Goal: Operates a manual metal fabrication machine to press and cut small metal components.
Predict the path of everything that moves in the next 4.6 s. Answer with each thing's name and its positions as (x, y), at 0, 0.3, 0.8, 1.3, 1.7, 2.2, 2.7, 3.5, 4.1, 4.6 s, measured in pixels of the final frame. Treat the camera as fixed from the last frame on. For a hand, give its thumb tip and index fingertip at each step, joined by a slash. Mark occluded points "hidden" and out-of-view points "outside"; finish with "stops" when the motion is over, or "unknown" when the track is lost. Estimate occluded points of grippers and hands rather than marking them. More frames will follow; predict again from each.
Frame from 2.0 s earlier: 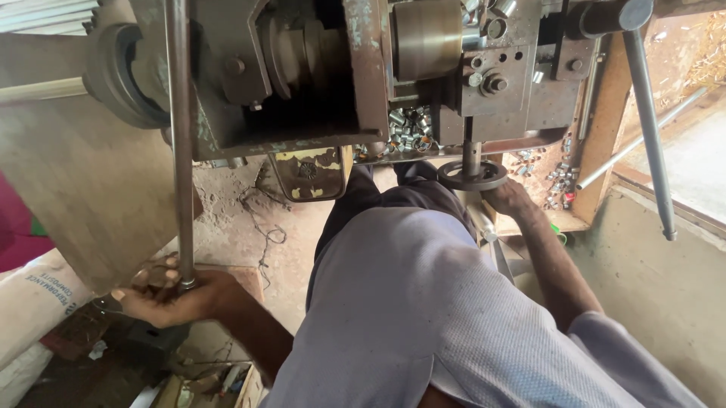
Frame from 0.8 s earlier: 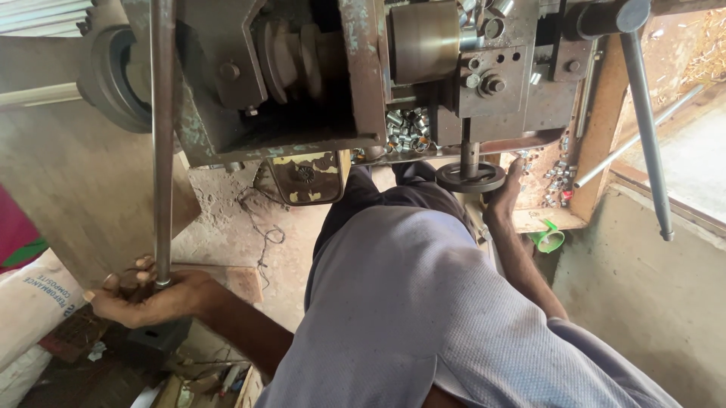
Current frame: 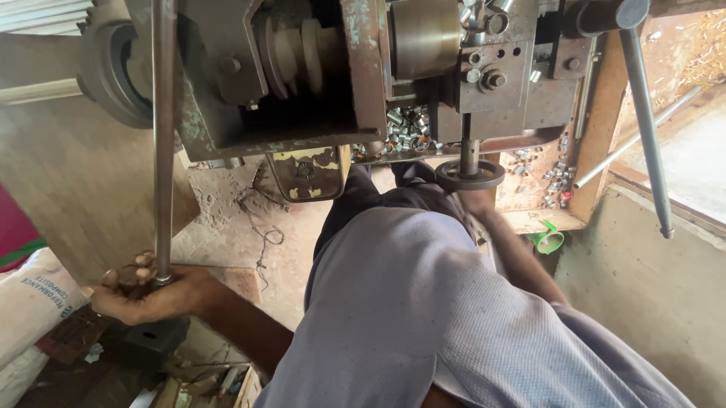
left hand: (134, 264)/(96, 291) (140, 266)/(99, 292) (136, 261)/(97, 288) (133, 263)/(93, 289) (137, 269)/(98, 285) (102, 302)/(101, 278) (133, 283)/(97, 288) (138, 282)/(99, 289) (136, 267)/(96, 294) (136, 266)/(99, 292)
right hand: (449, 180)/(449, 189) (453, 194)/(445, 203) (446, 196)/(434, 192) (476, 187)/(458, 193) (525, 165)/(488, 170) (523, 159)/(484, 173) (446, 180)/(445, 190) (443, 188)/(440, 199) (506, 171)/(480, 182) (526, 161)/(485, 168)

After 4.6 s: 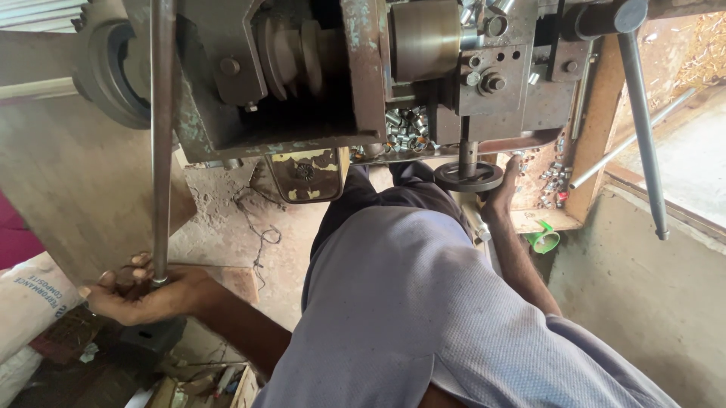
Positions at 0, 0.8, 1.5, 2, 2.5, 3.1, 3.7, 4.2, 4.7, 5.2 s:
left hand: (130, 265)/(91, 291) (139, 261)/(97, 292) (131, 268)/(90, 300) (122, 266)/(81, 294) (132, 264)/(92, 291) (94, 305)/(98, 278) (135, 261)/(88, 289) (138, 267)/(99, 294) (128, 265)/(87, 289) (131, 263)/(95, 289)
right hand: (521, 162)/(481, 169) (444, 186)/(446, 189) (445, 187)/(440, 181) (448, 187)/(443, 188) (521, 165)/(484, 170) (519, 164)/(481, 173) (484, 195)/(472, 194) (447, 183)/(444, 185) (440, 193)/(440, 199) (523, 166)/(486, 168)

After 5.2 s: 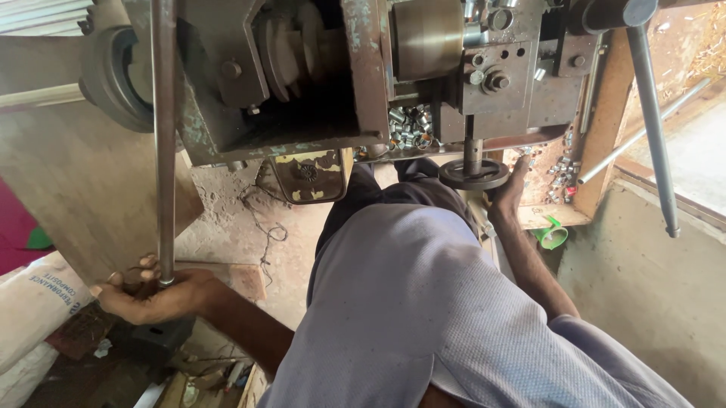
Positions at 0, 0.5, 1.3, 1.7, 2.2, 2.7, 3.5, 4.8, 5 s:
left hand: (140, 265)/(105, 291) (138, 273)/(104, 295) (144, 271)/(112, 294) (115, 301)/(103, 277) (136, 258)/(97, 286) (137, 266)/(101, 282) (149, 260)/(109, 287) (140, 262)/(104, 287) (141, 263)/(105, 286)
right hand: (530, 163)/(492, 165) (524, 156)/(483, 167) (448, 194)/(446, 193) (446, 188)/(444, 191) (464, 191)/(454, 196) (530, 163)/(487, 170) (490, 188)/(481, 190) (524, 162)/(488, 172) (529, 160)/(487, 163)

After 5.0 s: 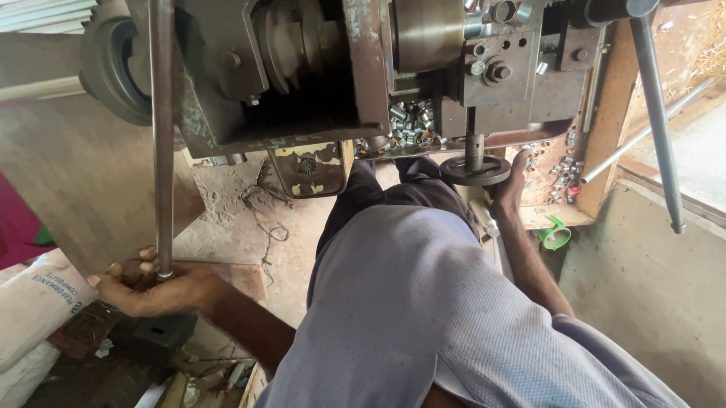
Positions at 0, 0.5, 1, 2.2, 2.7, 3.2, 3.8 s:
left hand: (140, 258)/(104, 279) (140, 270)/(105, 275) (141, 258)/(104, 283) (138, 265)/(102, 283) (139, 274)/(105, 281) (142, 278)/(107, 282) (147, 260)/(106, 285)
right hand: (530, 158)/(488, 162) (525, 151)/(484, 161) (456, 173)/(457, 186) (467, 186)/(457, 192) (533, 159)/(489, 163) (531, 153)/(488, 165) (490, 182)/(479, 190)

